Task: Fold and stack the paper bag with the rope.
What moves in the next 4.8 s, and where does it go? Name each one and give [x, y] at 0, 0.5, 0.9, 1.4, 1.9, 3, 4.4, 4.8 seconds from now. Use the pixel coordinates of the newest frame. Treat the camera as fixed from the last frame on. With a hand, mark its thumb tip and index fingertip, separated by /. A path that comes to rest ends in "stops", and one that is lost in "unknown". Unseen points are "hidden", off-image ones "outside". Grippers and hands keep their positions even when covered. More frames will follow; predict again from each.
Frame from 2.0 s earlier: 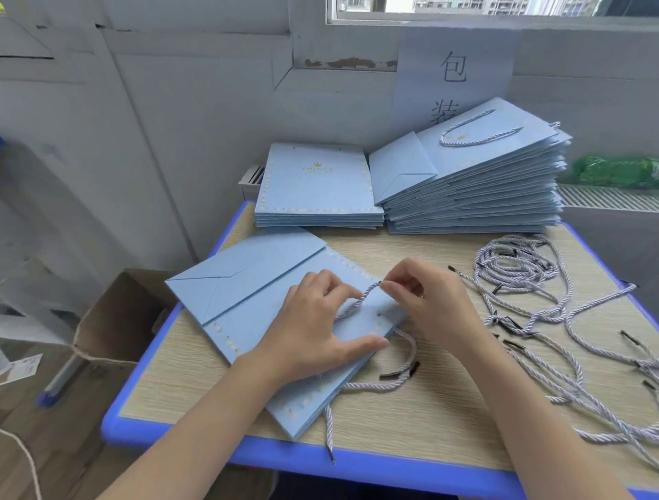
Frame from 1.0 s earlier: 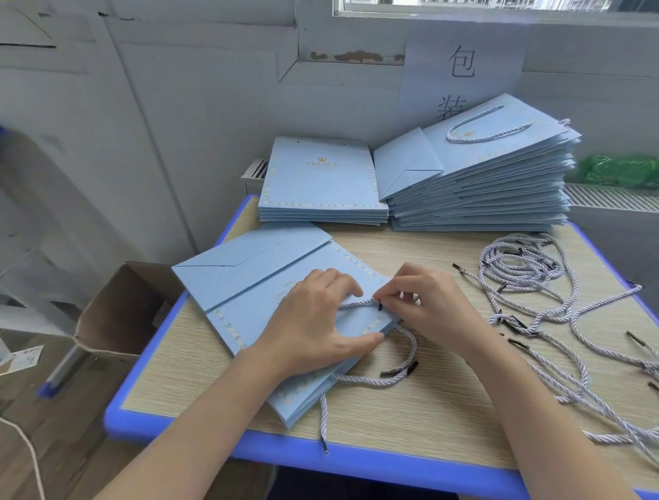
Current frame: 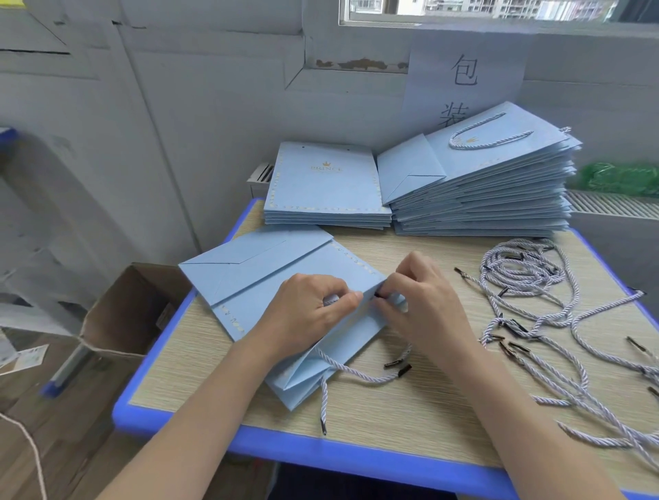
light blue paper bag: [286, 306] [288, 294] [294, 286] [405, 191] [388, 191] [382, 180] [378, 368] [375, 370]
twisted silver rope handle: [335, 301] [356, 307] [368, 268] [397, 85] [293, 139] [358, 142] [366, 360] [366, 335]
left hand: [364, 292]/[341, 315] [380, 327]/[359, 301] [373, 273]/[358, 288] [420, 30]/[406, 43] [277, 150]/[276, 157] [379, 83]/[399, 77] [353, 278]/[348, 240] [360, 258]/[354, 251]
right hand: [376, 299]/[386, 298] [411, 271]/[434, 296] [370, 281]/[398, 321] [433, 47]/[448, 58] [490, 165]/[499, 180] [442, 21]/[412, 55] [357, 271]/[353, 242] [397, 261]/[380, 254]

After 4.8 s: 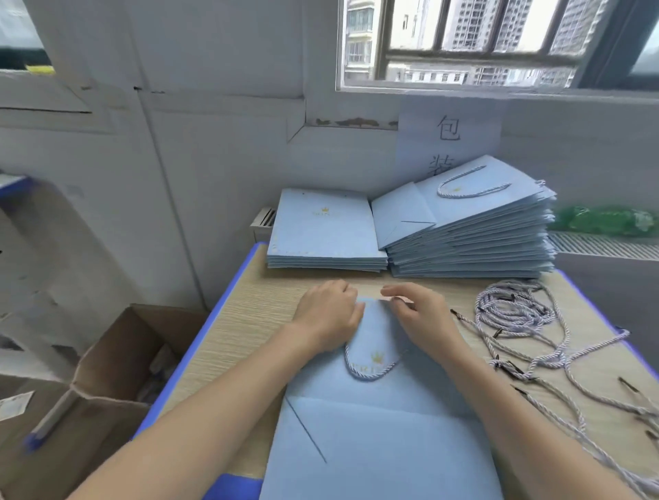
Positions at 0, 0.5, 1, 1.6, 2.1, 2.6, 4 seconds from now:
light blue paper bag: [379, 412] [384, 403] [381, 405] [342, 280] [435, 208] [459, 191] [451, 191]
light blue paper bag: [324, 224] [324, 224] [324, 224] [324, 224] [324, 224] [334, 217] [338, 294]
twisted silver rope handle: [369, 376] [372, 389] [370, 375] [370, 252] [416, 217] [449, 191] [449, 191]
left hand: [361, 298]/[354, 291] [394, 312]/[388, 279] [395, 308]/[389, 295] [388, 181]/[389, 153] [405, 254]/[383, 238] [325, 226]/[309, 221] [273, 258]/[296, 229]
right hand: [396, 302]/[380, 294] [399, 308]/[399, 280] [398, 305]/[399, 288] [423, 219]/[423, 183] [446, 177]/[436, 171] [393, 223]/[395, 225] [435, 265]/[454, 270]

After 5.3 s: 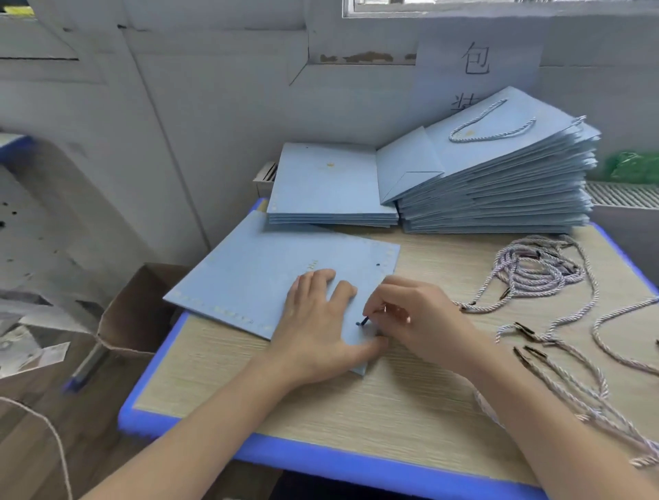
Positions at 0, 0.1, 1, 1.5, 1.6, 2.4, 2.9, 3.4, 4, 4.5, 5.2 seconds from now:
light blue paper bag: [288, 283] [287, 285] [279, 282] [275, 277] [273, 278] [287, 303] [285, 309] [281, 310] [281, 299] stops
twisted silver rope handle: [458, 307] [454, 305] [366, 292] [355, 290] [354, 287] [381, 281] [375, 294] [368, 297] [362, 292] [367, 302] [369, 303]
left hand: [384, 339]/[356, 289] [380, 339]/[355, 292] [349, 305]/[337, 324] [344, 318]/[348, 284] [346, 315]/[345, 281] [392, 336]/[370, 289] [399, 345]/[376, 297] [391, 331]/[373, 296] [378, 296]/[360, 306] [380, 309]/[364, 280] [344, 349]/[335, 340]
right hand: [375, 315]/[367, 320] [370, 316]/[362, 321] [371, 303]/[368, 311] [384, 319]/[396, 328] [403, 312]/[413, 322] [409, 278]/[406, 279] [384, 293]/[383, 294] [382, 289]/[377, 289] [402, 269]/[399, 282] [435, 271]/[443, 281] [408, 325]/[372, 308]

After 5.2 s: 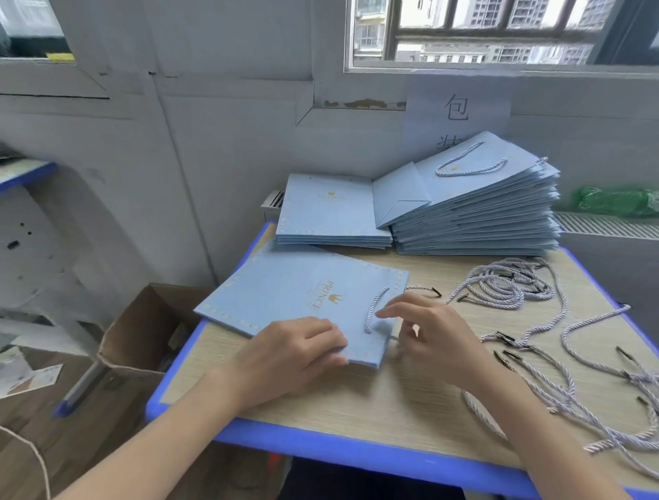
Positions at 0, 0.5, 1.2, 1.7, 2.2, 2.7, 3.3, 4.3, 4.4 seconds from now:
light blue paper bag: [304, 294] [307, 224] [290, 318] [298, 290] [301, 290] [300, 290] [300, 290] [289, 286] [290, 292]
twisted silver rope handle: [371, 309] [435, 299] [383, 327] stops
twisted silver rope handle: hidden hidden [504, 288] [459, 299] [452, 303] [450, 308] [427, 302] [370, 298] [369, 306]
left hand: [350, 348]/[341, 343] [397, 261]/[403, 245] [416, 360]/[383, 318] [368, 346]/[352, 294] [367, 341]/[352, 300] [354, 325]/[332, 328] [345, 314]/[331, 322] [374, 308]/[359, 280] [375, 315]/[362, 283]
right hand: [406, 330]/[373, 316] [410, 204]/[415, 219] [440, 298]/[432, 299] [364, 306]/[359, 310] [346, 313]/[347, 325] [372, 306]/[360, 310] [348, 327]/[358, 334] [408, 296]/[404, 292] [408, 299]/[406, 300]

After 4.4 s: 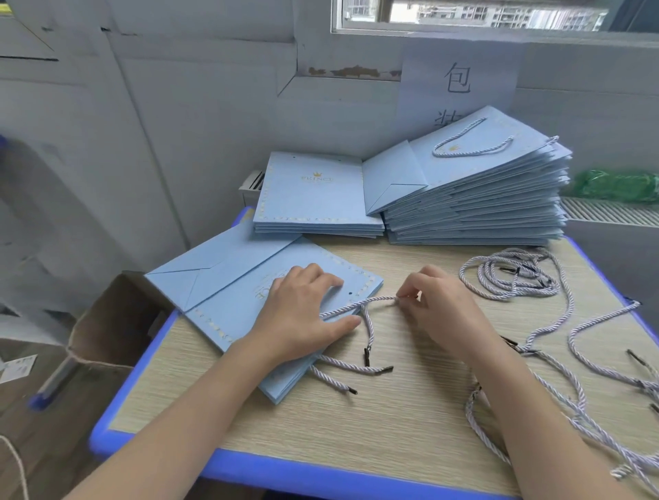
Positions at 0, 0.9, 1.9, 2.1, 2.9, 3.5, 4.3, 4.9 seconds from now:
light blue paper bag: [265, 292] [268, 314] [267, 312] [266, 307] [267, 308] [264, 299] [375, 206] [362, 209]
twisted silver rope handle: [369, 330] [369, 330] [369, 330] [369, 330] [369, 330] [369, 330] [477, 106] [459, 170]
twisted silver rope handle: [355, 304] [353, 300] [325, 302] [337, 296] [338, 292] [337, 307] [350, 95] [275, 164]
left hand: [362, 319]/[347, 279] [369, 344]/[353, 306] [344, 295]/[332, 317] [351, 304]/[337, 310] [355, 294]/[340, 308] [350, 312]/[332, 309] [368, 40]/[342, 52] [266, 168]/[262, 183]
right hand: [398, 296]/[396, 298] [360, 304]/[359, 306] [357, 299]/[366, 299] [364, 301]/[376, 308] [363, 298]/[373, 304] [366, 305]/[386, 315] [420, 59]/[434, 77] [455, 171]/[462, 200]

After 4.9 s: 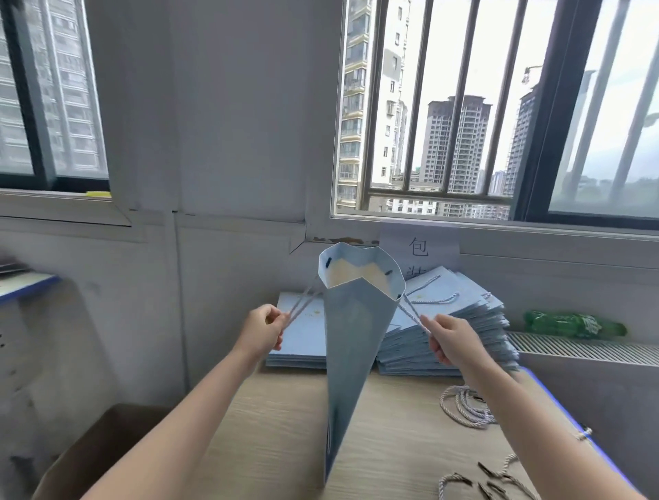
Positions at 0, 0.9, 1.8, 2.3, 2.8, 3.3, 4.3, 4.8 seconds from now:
light blue paper bag: [356, 345] [349, 356] [367, 482] [364, 494] [366, 499] [370, 498] [385, 315] [417, 298]
light blue paper bag: [301, 330] [301, 330] [301, 330] [301, 330] [301, 330] [301, 330] [301, 330] [318, 318]
twisted silver rope handle: [420, 320] [364, 332] hidden hidden hidden hidden hidden hidden
twisted silver rope handle: [293, 311] [341, 332] [367, 472] [374, 492] [371, 479] [372, 472] [390, 319] [413, 298]
left hand: [286, 314]/[284, 325] [354, 288]/[356, 291] [311, 379]/[319, 378] [344, 401]/[342, 369] [369, 400]/[365, 376] [371, 404]/[370, 383] [348, 363]/[352, 341] [305, 328]/[270, 320]
right hand: [419, 319]/[427, 340] [381, 303]/[370, 293] [388, 382]/[384, 368] [342, 394]/[339, 371] [377, 394]/[376, 381] [380, 399]/[374, 384] [358, 352]/[347, 335] [358, 335]/[361, 335]

